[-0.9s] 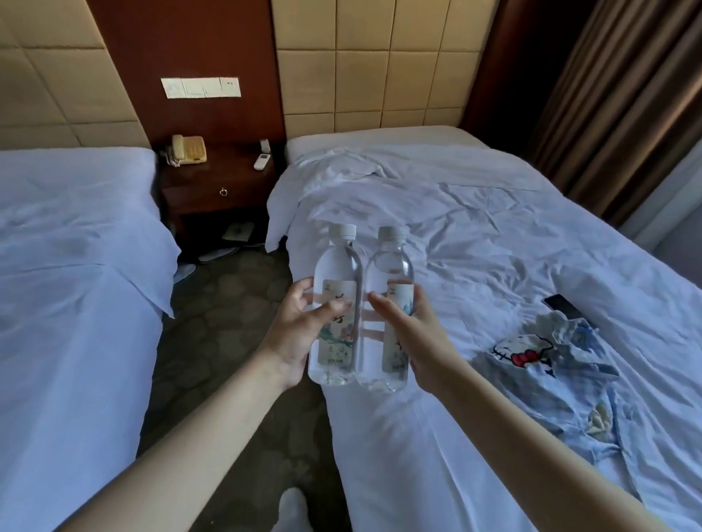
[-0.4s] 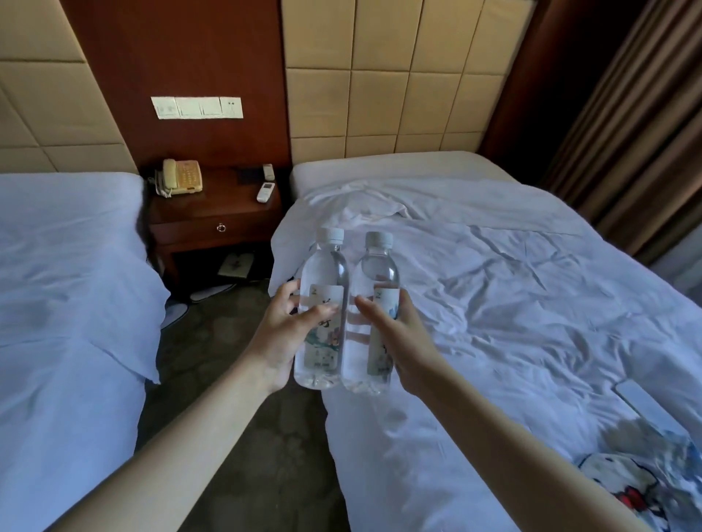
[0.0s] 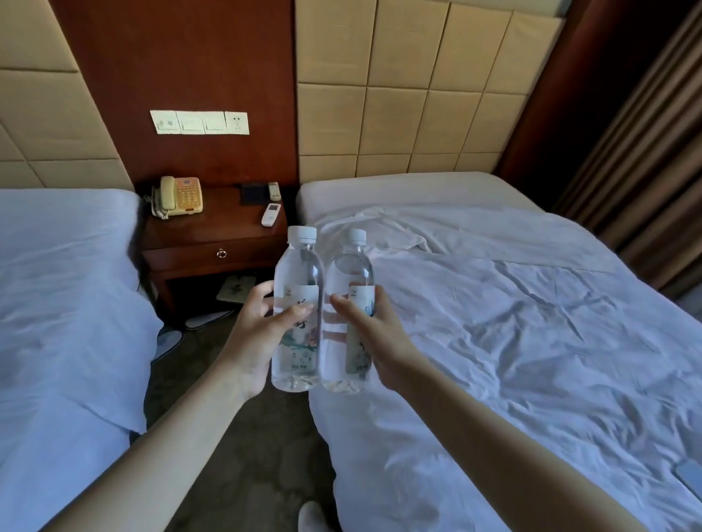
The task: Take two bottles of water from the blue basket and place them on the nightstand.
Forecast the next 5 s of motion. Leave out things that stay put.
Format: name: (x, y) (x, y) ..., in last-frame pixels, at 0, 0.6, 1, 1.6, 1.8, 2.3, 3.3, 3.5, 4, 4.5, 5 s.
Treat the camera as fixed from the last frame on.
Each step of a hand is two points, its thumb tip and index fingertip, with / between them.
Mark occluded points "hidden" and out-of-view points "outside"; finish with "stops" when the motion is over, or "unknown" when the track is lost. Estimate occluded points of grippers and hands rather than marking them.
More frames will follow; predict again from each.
clear water bottle with white cap: (297, 313) (234, 189) (194, 147) (200, 128) (202, 123) (190, 113) (210, 150) (210, 155) (210, 171) (211, 179) (210, 183)
clear water bottle with white cap: (349, 314) (270, 193) (224, 151) (223, 131) (224, 123) (209, 114) (227, 147) (225, 151) (230, 161) (226, 171) (224, 179)
left hand: (313, 310)/(301, 283) (241, 178)/(239, 179) (199, 136)/(202, 138) (204, 118)/(204, 125) (206, 112)/(205, 121) (195, 105)/(194, 112) (216, 148)/(207, 147) (216, 154)/(207, 152) (214, 173)/(207, 166) (214, 183)/(209, 174) (218, 187)/(211, 180)
right hand: (329, 298)/(343, 287) (255, 178)/(269, 175) (211, 140)/(226, 137) (211, 120)/(223, 122) (211, 112)/(223, 116) (200, 105)/(211, 109) (218, 146)/(230, 142) (216, 151)/(227, 146) (222, 164)/(234, 157) (220, 172)/(227, 167) (221, 186)/(224, 173)

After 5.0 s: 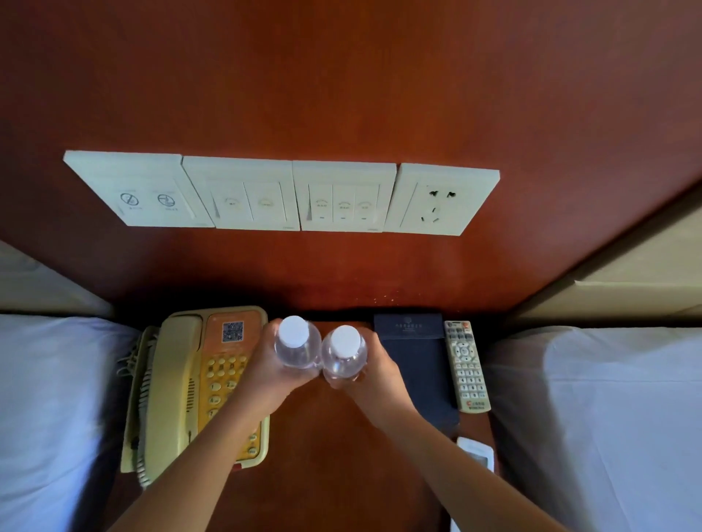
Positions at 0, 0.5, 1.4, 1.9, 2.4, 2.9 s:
clear water bottle with white cap: (297, 348) (297, 339) (296, 339) (298, 336) stops
clear water bottle with white cap: (343, 355) (342, 347) (345, 334) stops
left hand: (321, 374)/(301, 330) (320, 367)/(301, 320) (298, 365)/(275, 310) (304, 359)/(287, 304) (303, 354)/(286, 298) (297, 365)/(269, 305)
right hand: (330, 380)/(344, 333) (328, 371)/(343, 329) (353, 361)/(353, 316) (320, 356)/(353, 320) (320, 358)/(355, 325) (323, 367)/(361, 327)

